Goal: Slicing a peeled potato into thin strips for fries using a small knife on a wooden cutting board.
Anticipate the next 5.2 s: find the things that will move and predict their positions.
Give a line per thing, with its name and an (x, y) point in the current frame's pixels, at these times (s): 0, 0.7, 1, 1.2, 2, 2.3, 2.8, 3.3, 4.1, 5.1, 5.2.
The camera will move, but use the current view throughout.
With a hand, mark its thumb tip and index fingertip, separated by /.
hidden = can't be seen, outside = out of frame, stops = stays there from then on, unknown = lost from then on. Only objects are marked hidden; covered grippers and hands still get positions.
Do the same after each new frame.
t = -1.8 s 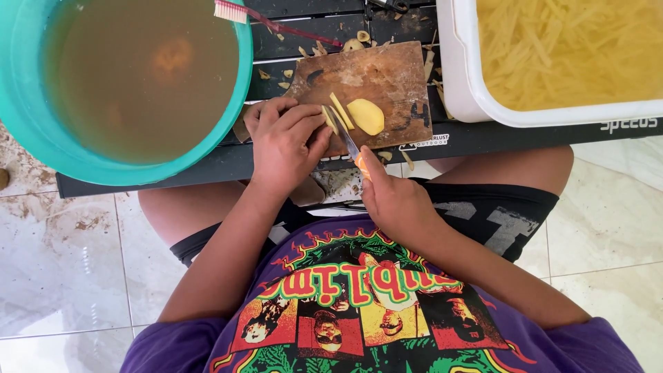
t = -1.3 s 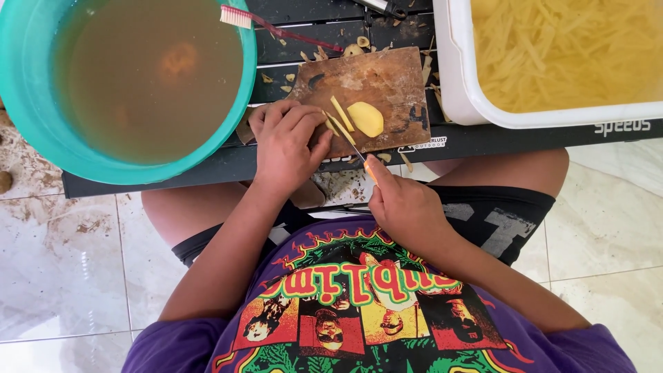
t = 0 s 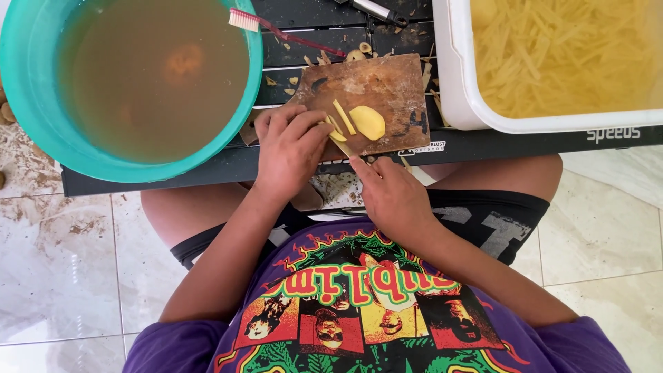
small knife with orange handle: (353, 157) (356, 157) (360, 155) (358, 155) (341, 155) (348, 156) (367, 172) (428, 158) (373, 158) (342, 143) (339, 144)
peeled potato piece: (335, 132) (316, 132) (322, 129) (321, 128) (321, 128) (322, 127) (321, 127) (339, 127) (330, 122) (326, 126) (324, 125)
left hand: (327, 131)/(331, 128) (310, 123)/(317, 128) (323, 134)/(323, 127) (325, 134)/(320, 125) (323, 132)/(320, 127) (324, 130)/(319, 126) (324, 132)/(317, 128) (340, 114)/(347, 116) (322, 116)/(327, 117) (328, 134)/(321, 127) (328, 132)/(321, 126)
right hand: (366, 180)/(354, 160) (371, 179)/(359, 154) (368, 179)/(361, 150) (364, 180)/(360, 147) (352, 183)/(343, 157) (358, 185)/(352, 159) (381, 197)/(373, 173) (423, 196)/(427, 168) (376, 185)/(379, 165) (342, 162)/(338, 145) (341, 163)/(335, 147)

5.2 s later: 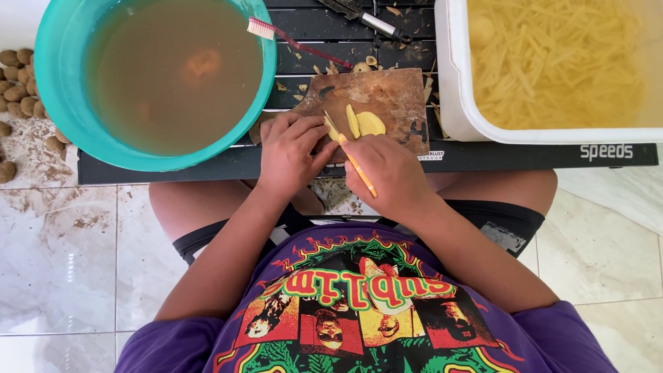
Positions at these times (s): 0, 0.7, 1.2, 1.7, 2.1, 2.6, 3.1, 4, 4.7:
small knife with orange handle: (345, 145) (374, 182) (380, 156) (352, 151) (352, 156) (367, 172) (375, 159) (377, 161) (381, 160)
right hand: (346, 163)/(341, 148) (378, 203)/(374, 189) (386, 172)/(385, 154) (352, 169)/(352, 151) (351, 176)/(350, 159) (369, 196)/(368, 180) (386, 173)/(383, 156) (385, 178)/(385, 158) (388, 179)/(389, 163)

